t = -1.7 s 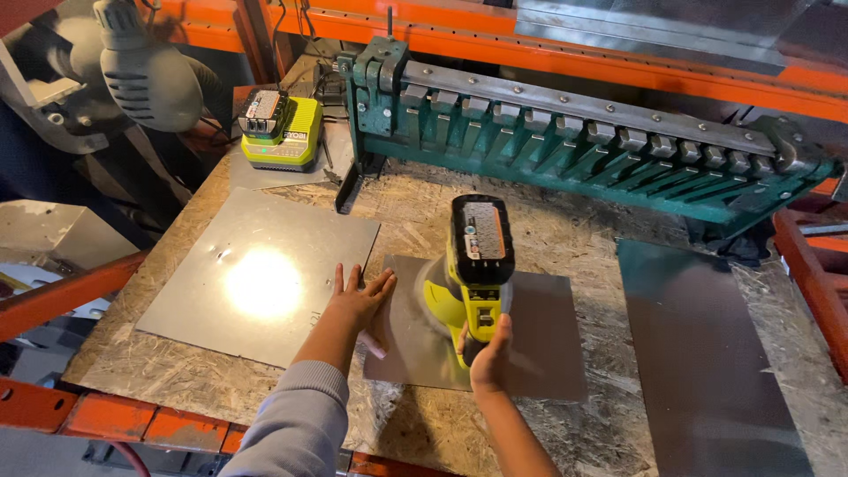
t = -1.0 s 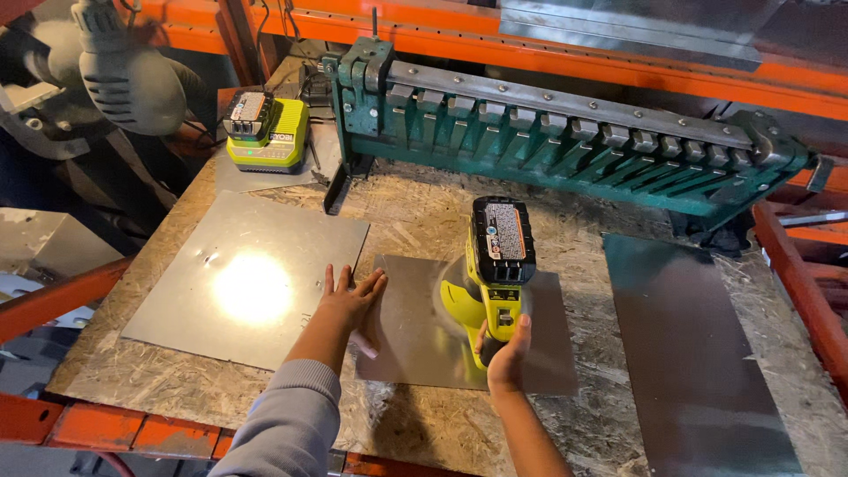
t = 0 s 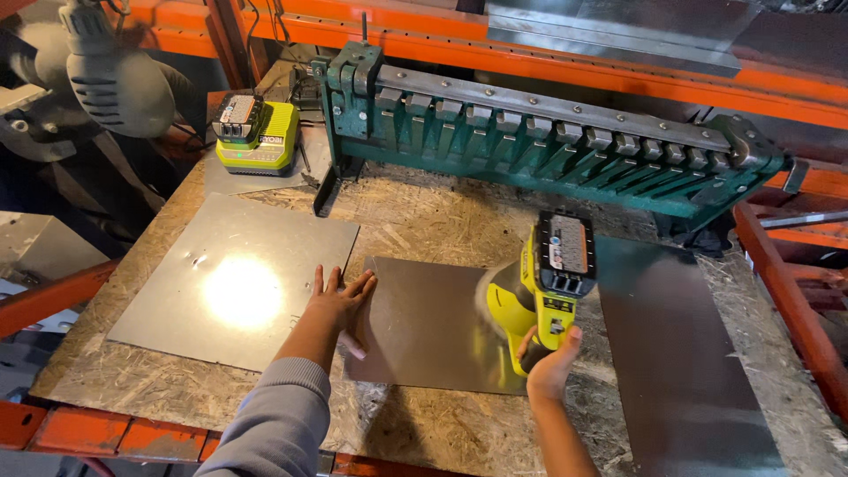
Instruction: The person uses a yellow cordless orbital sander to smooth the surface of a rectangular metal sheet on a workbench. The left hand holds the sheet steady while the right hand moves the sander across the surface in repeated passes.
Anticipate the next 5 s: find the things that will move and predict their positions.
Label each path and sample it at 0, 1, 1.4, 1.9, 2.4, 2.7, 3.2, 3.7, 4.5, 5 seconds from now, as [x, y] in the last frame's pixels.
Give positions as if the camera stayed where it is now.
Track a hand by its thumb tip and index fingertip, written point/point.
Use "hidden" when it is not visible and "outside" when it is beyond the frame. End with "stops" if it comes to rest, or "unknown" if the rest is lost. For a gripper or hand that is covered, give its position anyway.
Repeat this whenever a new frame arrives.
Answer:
yellow cordless orbital sander: [543, 294] [500, 305] [441, 304] [434, 308] [487, 307] [505, 310] [548, 321] [545, 327] [477, 321] [447, 320]
right hand: [579, 330]/[530, 342] [531, 346]/[490, 354] [480, 347]/[442, 366] [477, 349]/[440, 368] [525, 345]/[483, 357] [546, 352]/[500, 366] [590, 366]/[537, 379] [587, 374]/[536, 386] [520, 369]/[474, 378] [490, 363]/[450, 380]

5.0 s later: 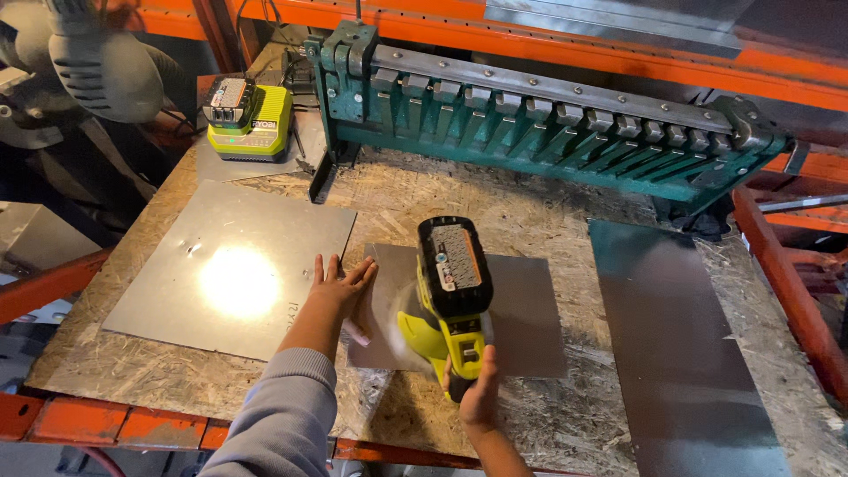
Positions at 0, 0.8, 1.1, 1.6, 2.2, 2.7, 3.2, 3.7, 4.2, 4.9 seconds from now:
yellow cordless orbital sander: [447, 307] [428, 318] [435, 318] [468, 313] [497, 321] [528, 315] [539, 318] [551, 307] [544, 293] [537, 286]
right hand: [490, 350]/[449, 367] [481, 357]/[440, 384] [486, 362]/[443, 384] [517, 357]/[474, 372] [547, 365]/[498, 378] [576, 359]/[525, 367] [592, 363]/[540, 369] [608, 346]/[550, 361] [597, 327]/[543, 339] [582, 320]/[533, 339]

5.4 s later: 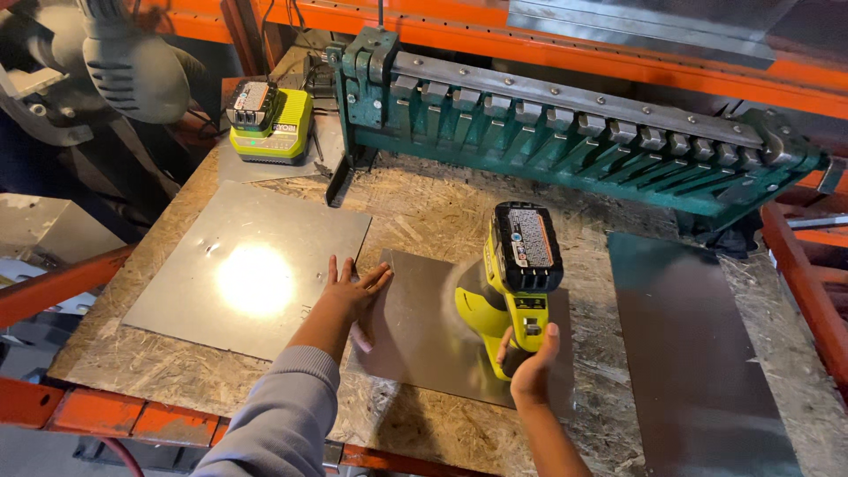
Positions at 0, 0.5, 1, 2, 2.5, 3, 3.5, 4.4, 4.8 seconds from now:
yellow cordless orbital sander: [511, 289] [469, 281] [457, 275] [442, 270] [473, 275] [516, 285] [570, 294] [548, 301] [520, 298]
left hand: [370, 356]/[392, 271] [372, 353]/[391, 270] [354, 313]/[396, 275] [352, 313]/[395, 275] [365, 325]/[397, 273] [371, 357]/[392, 274] stops
right hand: [552, 327]/[506, 345] [513, 314]/[475, 332] [507, 302]/[458, 332] [492, 295]/[448, 325] [521, 303]/[472, 328] [565, 320]/[511, 337] [613, 333]/[563, 342] [592, 342]/[540, 352] [557, 339]/[508, 356]

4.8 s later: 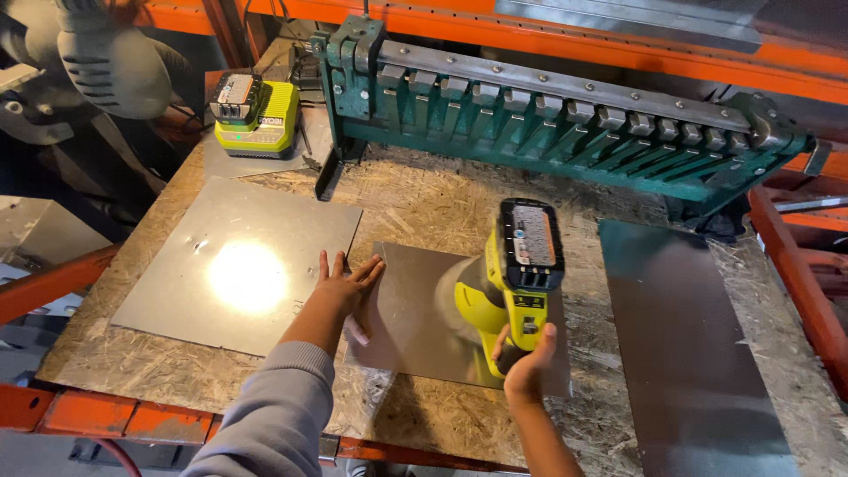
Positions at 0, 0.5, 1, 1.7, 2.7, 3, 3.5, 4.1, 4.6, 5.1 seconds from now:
yellow cordless orbital sander: [513, 288] [463, 285] [433, 290] [434, 296] [464, 303] [472, 310] [516, 312] [560, 329] [559, 310] [571, 287]
right hand: [549, 327]/[502, 345] [500, 322]/[458, 339] [476, 331]/[437, 348] [476, 339]/[436, 357] [506, 346]/[462, 362] [515, 355]/[474, 365] [560, 360]/[510, 368] [607, 384]/[552, 387] [606, 353]/[557, 359] [609, 326]/[561, 334]

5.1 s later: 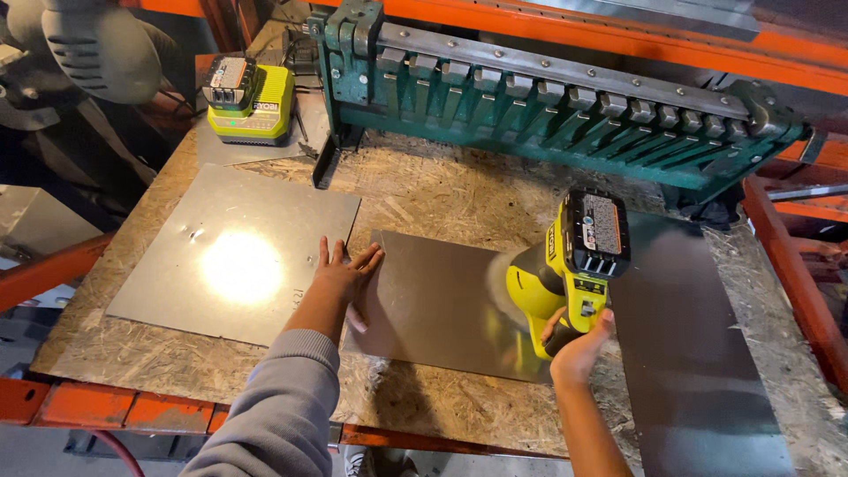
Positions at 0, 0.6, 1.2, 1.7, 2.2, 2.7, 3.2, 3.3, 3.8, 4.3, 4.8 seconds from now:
yellow cordless orbital sander: [571, 274] [536, 264] [468, 249] [448, 242] [442, 248] [437, 258] [428, 266] [425, 268] [428, 277] [439, 286] [440, 299]
left hand: [362, 343]/[382, 253] [359, 334]/[383, 255] [355, 310]/[388, 254] [348, 297]/[387, 254] [345, 292]/[383, 255] [346, 295]/[384, 256] [345, 296]/[386, 256] [346, 296]/[384, 258] [357, 329]/[383, 251] [359, 338]/[381, 251] [363, 338]/[381, 249]
right hand: [609, 312]/[561, 321] [575, 298]/[519, 315] [513, 279]/[462, 300] [493, 270]/[443, 295] [485, 278]/[438, 305] [490, 287]/[441, 316] [483, 299]/[436, 328] [480, 304]/[430, 329] [488, 319]/[433, 344] [487, 330]/[442, 351] [492, 344]/[447, 363]

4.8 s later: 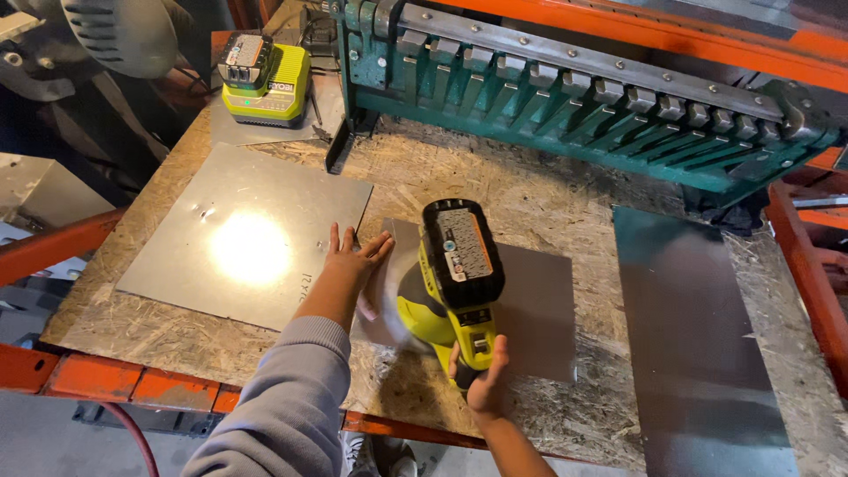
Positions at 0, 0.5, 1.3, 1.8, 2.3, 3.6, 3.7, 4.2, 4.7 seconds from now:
yellow cordless orbital sander: [452, 293] [470, 297] [525, 305] [568, 310] [571, 288] [488, 244] [472, 240] [451, 229] [482, 242]
left hand: [371, 327]/[393, 239] [372, 326]/[392, 240] [375, 325]/[393, 241] [375, 324]/[395, 239] [375, 326]/[393, 238] [367, 290]/[395, 239] [366, 311]/[391, 240] [368, 300]/[388, 239] [361, 290]/[390, 239]
right hand: [503, 341]/[455, 358] [520, 345]/[475, 358] [573, 356]/[520, 365] [617, 362]/[555, 371] [617, 333]/[564, 340] [529, 285]/[475, 297] [511, 279]/[456, 293] [479, 267]/[432, 282] [523, 282]/[470, 297]

